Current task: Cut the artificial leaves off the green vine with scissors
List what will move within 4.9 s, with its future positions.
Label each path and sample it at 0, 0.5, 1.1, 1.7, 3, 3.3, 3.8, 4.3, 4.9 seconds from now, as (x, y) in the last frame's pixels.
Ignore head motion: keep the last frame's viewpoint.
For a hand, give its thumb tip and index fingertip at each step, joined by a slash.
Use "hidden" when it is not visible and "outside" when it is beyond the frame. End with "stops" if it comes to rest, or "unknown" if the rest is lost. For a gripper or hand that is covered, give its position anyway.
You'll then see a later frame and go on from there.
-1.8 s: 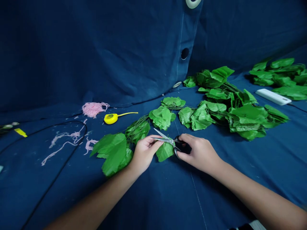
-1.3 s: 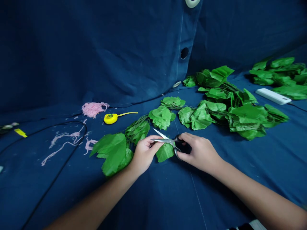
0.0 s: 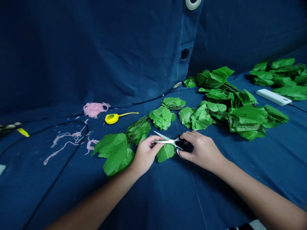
black-handled scissors: (173, 142) (173, 142) (174, 142) (174, 143) (173, 151) stops
left hand: (165, 142)/(166, 141) (165, 142)/(166, 141) (165, 142)/(165, 141) (165, 142)/(165, 141) (165, 142)/(164, 146) (164, 142)/(164, 146) (165, 143)/(164, 147) (165, 143)/(164, 147) (164, 141)/(164, 145)
right hand: (180, 150)/(181, 143) (180, 150)/(181, 143) (181, 150)/(181, 145) (181, 151)/(182, 147) (173, 159)/(175, 165) stops

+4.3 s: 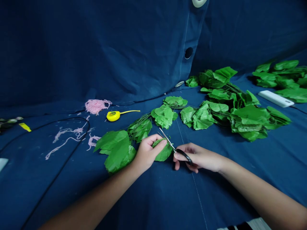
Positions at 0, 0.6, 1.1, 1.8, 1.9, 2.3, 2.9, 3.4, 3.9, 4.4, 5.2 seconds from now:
right hand: (174, 157)/(176, 164) (175, 156)/(176, 163) (174, 157)/(177, 163) (174, 158)/(178, 163) (174, 158)/(178, 163) (174, 158)/(179, 163) (174, 158)/(181, 162) (174, 156)/(178, 163) (174, 159)/(182, 163) stops

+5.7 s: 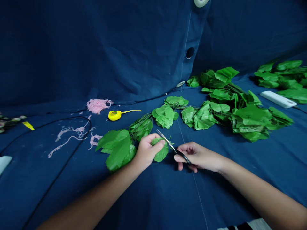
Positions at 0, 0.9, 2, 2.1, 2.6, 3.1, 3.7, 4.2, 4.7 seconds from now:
black-handled scissors: (175, 149) (175, 149) (180, 134) (180, 135) (182, 134) (180, 139) (178, 143) (176, 146) (173, 149)
small bunch of green artificial leaves: (160, 149) (160, 148) (166, 149) (166, 148) (172, 149) (170, 151) (156, 139) (155, 136) (153, 137)
left hand: (166, 140)/(164, 144) (165, 139)/(161, 144) (169, 142)/(167, 141) (168, 143)/(166, 143) (175, 162)/(177, 163) (178, 156)/(175, 151) (163, 137)/(162, 138) (164, 136)/(164, 140) (161, 135)/(158, 148)
right hand: (176, 160)/(186, 161) (175, 159)/(187, 159) (176, 144)/(184, 148) (176, 145)/(181, 149) (178, 153)/(184, 146) (176, 154)/(183, 147) (178, 149)/(179, 157) (176, 154)/(179, 160) (173, 155)/(174, 162)

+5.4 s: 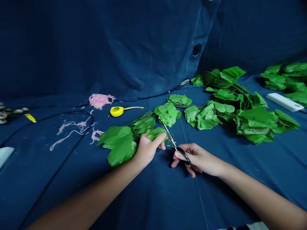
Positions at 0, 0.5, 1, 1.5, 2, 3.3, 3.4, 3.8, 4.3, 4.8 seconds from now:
left hand: (166, 133)/(164, 146) (166, 133)/(163, 147) (167, 135)/(163, 148) (168, 135)/(166, 145) (168, 136)/(167, 144) (165, 132)/(165, 145) (166, 132)/(166, 143) (168, 134)/(170, 140) stops

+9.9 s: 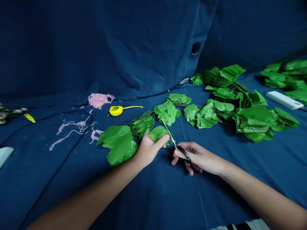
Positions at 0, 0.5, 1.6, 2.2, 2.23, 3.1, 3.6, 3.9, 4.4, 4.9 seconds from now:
left hand: (169, 136)/(166, 142) (169, 136)/(165, 142) (169, 135)/(166, 142) (164, 133)/(163, 137) (164, 134)/(163, 138) (165, 134)/(161, 144) (167, 134)/(164, 141) (167, 134)/(164, 142) (160, 132)/(163, 133) (166, 134)/(164, 135)

